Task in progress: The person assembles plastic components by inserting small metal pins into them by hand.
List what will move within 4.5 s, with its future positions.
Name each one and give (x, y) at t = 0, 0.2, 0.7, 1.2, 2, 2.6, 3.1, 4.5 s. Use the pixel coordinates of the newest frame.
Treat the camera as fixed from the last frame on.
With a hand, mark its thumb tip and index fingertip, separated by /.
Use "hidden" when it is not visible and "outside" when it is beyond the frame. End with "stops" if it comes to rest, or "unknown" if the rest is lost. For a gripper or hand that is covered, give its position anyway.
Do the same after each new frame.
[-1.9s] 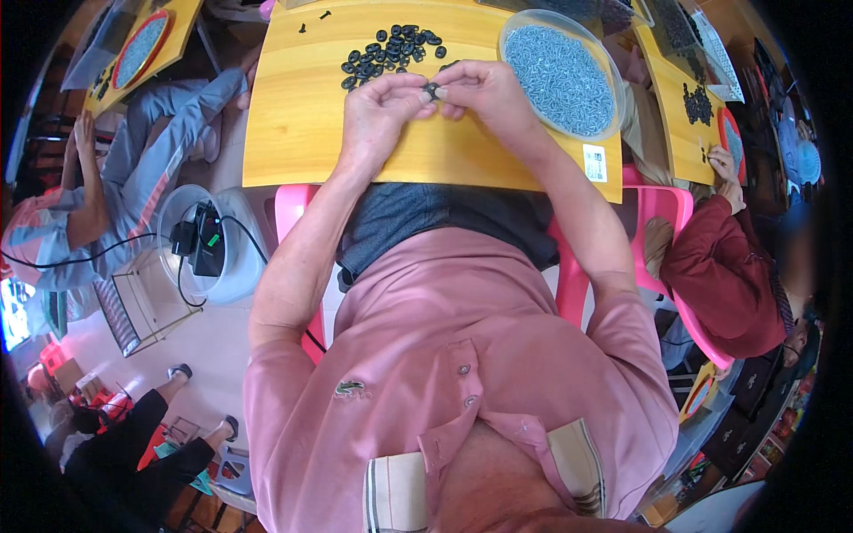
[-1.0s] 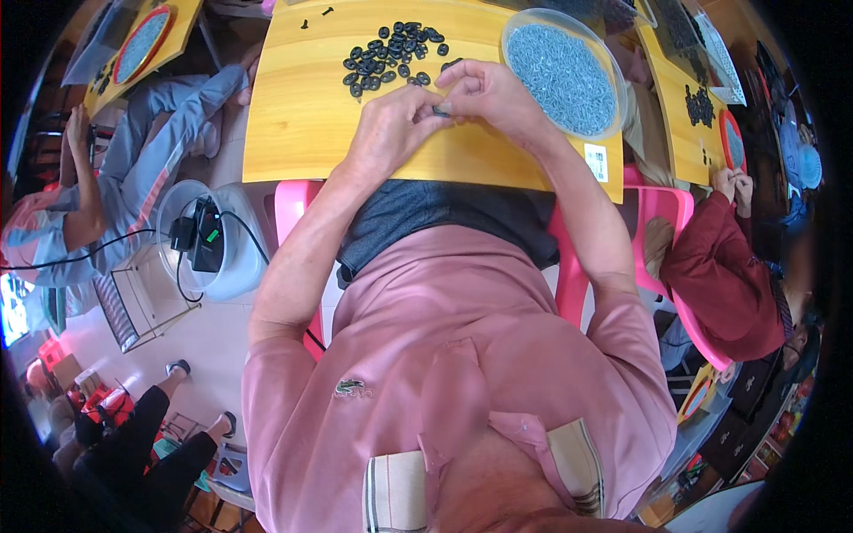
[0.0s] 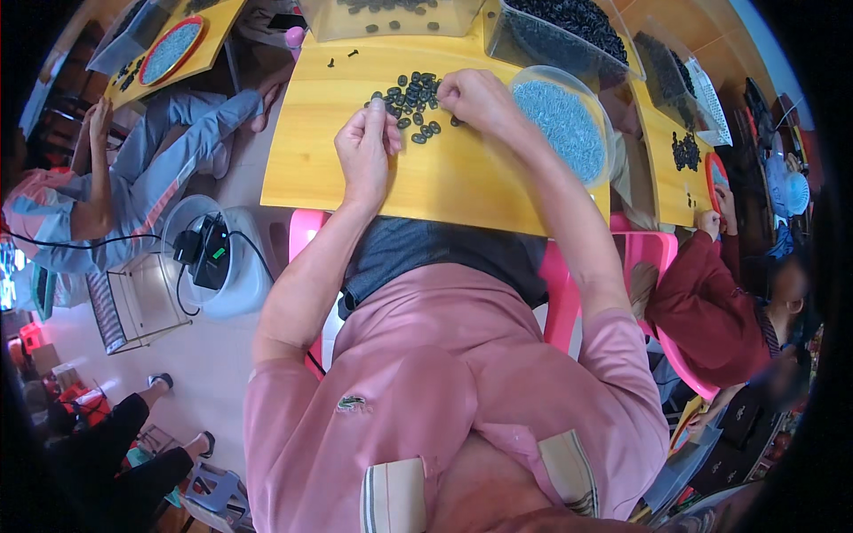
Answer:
left hand: (376, 101)/(393, 121) (388, 106)/(401, 127) (427, 134)/(425, 121) (426, 140)/(425, 128) (420, 136)/(422, 126) (421, 139)/(425, 128) stops
right hand: (449, 98)/(446, 99) (441, 100)/(442, 98) (439, 125)/(436, 127) (547, 313)/(550, 322) (528, 308)/(514, 305) (558, 128)/(560, 118) (568, 126)/(566, 121) (560, 119)/(559, 119)

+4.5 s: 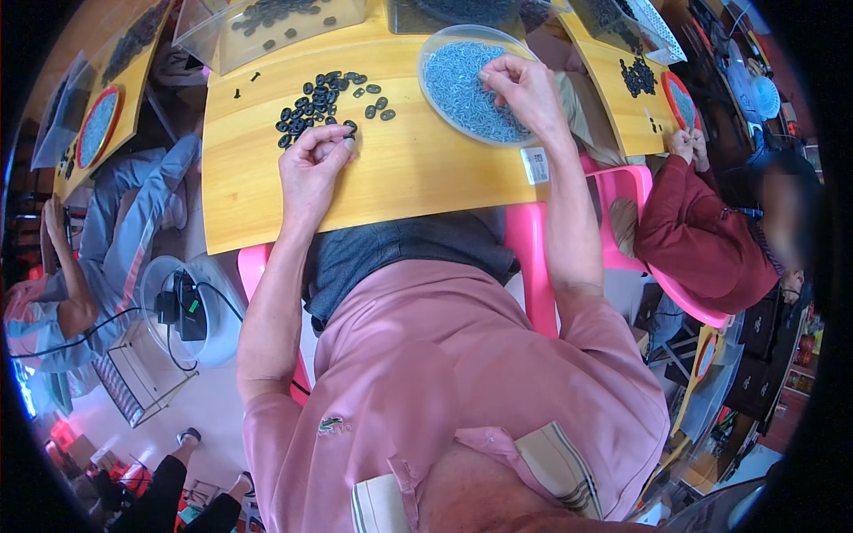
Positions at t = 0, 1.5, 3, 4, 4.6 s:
small metal pin: (481, 77) (361, 139) hidden hidden hidden
right hand: (483, 77)/(483, 77) (368, 136)/(370, 135) (369, 123)/(369, 124) (367, 129)/(359, 124) (362, 125)/(356, 122)

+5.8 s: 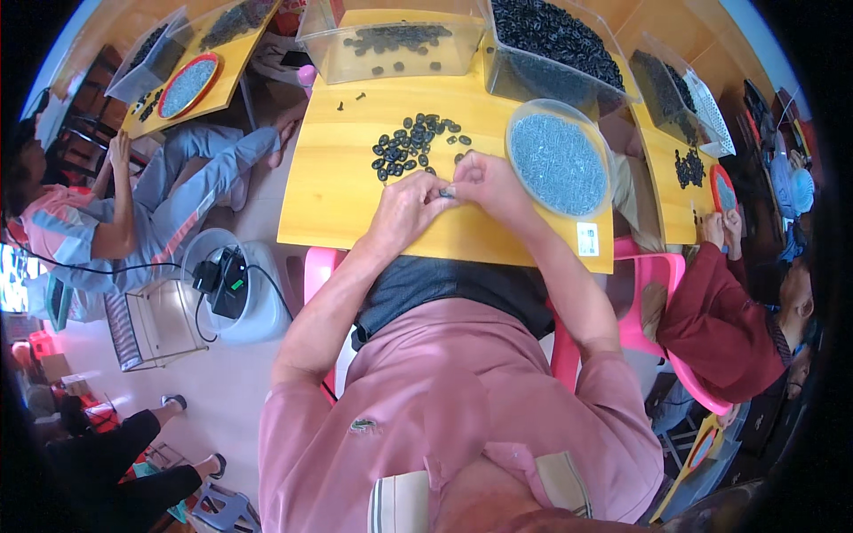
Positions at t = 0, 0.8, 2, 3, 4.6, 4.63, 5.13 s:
left hand: (454, 202)/(443, 189) (460, 209)/(440, 210) (433, 182)/(434, 173) (434, 182)/(438, 170) (442, 180)/(442, 172) (442, 180)/(442, 172) (444, 184)/(443, 179)
right hand: (451, 188)/(457, 180) (459, 58)/(454, 49) (450, 187)/(447, 181) (563, 155)/(566, 144) (458, 172)/(454, 171) (457, 173)/(454, 172) (458, 179)/(460, 177)

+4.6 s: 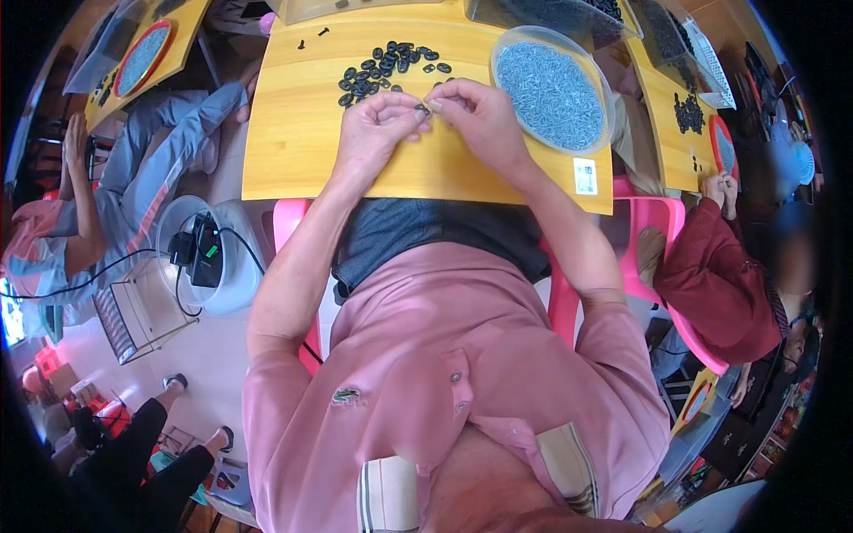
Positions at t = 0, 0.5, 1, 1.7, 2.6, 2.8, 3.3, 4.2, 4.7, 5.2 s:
small black plastic plunger: (421, 109) (424, 116) (422, 111) (406, 98) (418, 104) stops
black oval plastic shell: hidden hidden hidden (449, 101) (438, 104) (436, 103) (435, 107) (429, 109) stops
left hand: (420, 113)/(420, 104) (423, 118)/(421, 112) (417, 115)/(416, 106) (403, 102)/(402, 92) (415, 110)/(415, 98) stops
right hand: (437, 104)/(433, 103) (439, 111)/(440, 109) (444, 102)/(443, 101) (455, 103)/(456, 97) (440, 110)/(431, 103) (439, 110)/(429, 103) (440, 113)/(435, 106) (438, 113)/(431, 107) (439, 106)/(431, 107) (437, 106)/(432, 110)

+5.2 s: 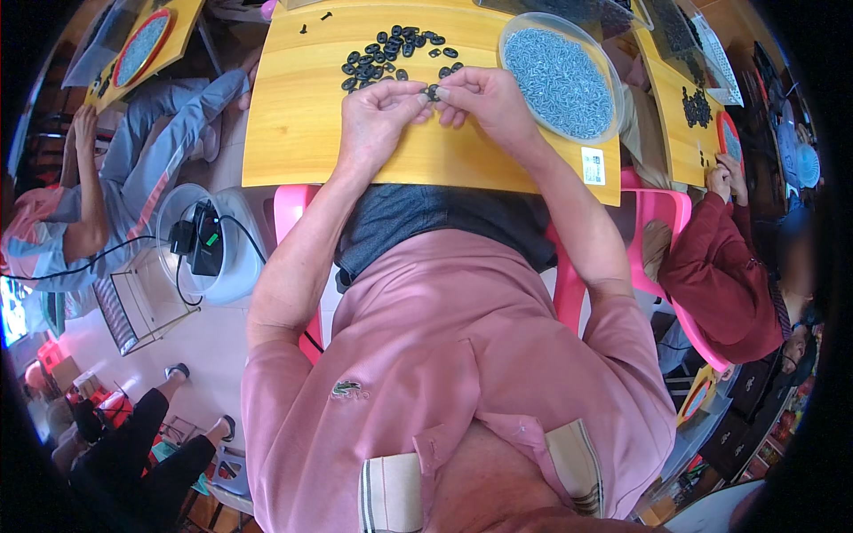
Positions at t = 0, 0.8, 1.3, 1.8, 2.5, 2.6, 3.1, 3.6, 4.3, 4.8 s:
black oval plastic shell: (433, 92) (436, 99) (437, 107) (437, 103) (439, 107) (436, 108) (433, 110) (428, 107) hidden hidden
left hand: (423, 97)/(422, 87) (437, 112)/(434, 90) (443, 119)/(435, 98) (440, 112)/(432, 101) (444, 120)/(444, 97) (444, 122)/(443, 98) (445, 121)/(440, 98) (439, 113)/(434, 97) (447, 114)/(422, 123) (457, 141)/(432, 139)
right hand: (443, 91)/(437, 94) (448, 92)/(450, 108) (446, 101)/(451, 114) (448, 97)/(450, 115) (447, 106)/(444, 109) (448, 105)/(445, 110) (446, 107)/(444, 111) (443, 104)/(442, 110) outside (450, 43)/(448, 36)

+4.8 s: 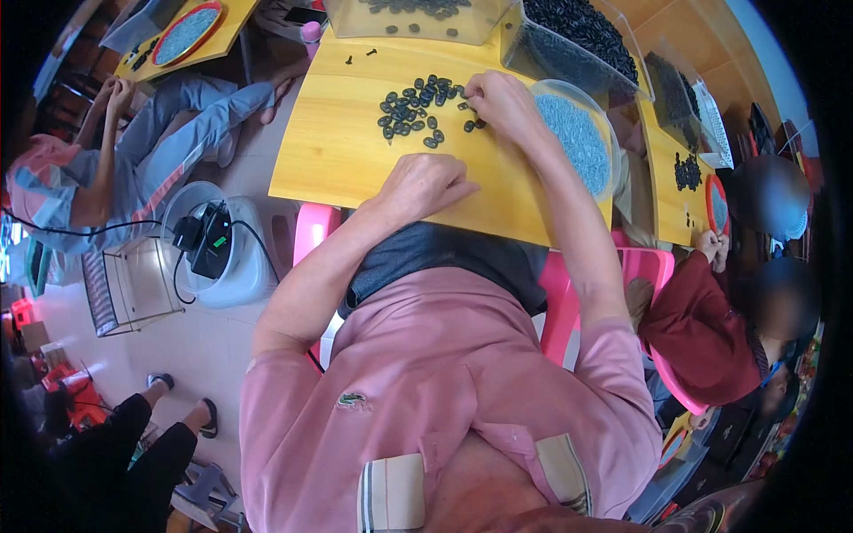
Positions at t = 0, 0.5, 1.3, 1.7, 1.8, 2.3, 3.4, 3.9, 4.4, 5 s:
small black plastic plunger: (464, 105) (464, 110) (453, 143) (447, 146) (447, 146) (450, 146) (460, 150) stops
left hand: (472, 188)/(450, 184) (468, 166)/(455, 163) (444, 152)/(451, 139) (439, 147)/(442, 140) (438, 147)/(442, 139) (442, 147)/(445, 138) (452, 153)/(455, 142) stops
right hand: (477, 98)/(476, 91) (473, 111)/(477, 107) (548, 118)/(544, 114) (576, 140)/(576, 132) (572, 140)/(572, 133) (573, 134)/(574, 134) (477, 151)/(475, 145) (474, 151)/(473, 149) stops

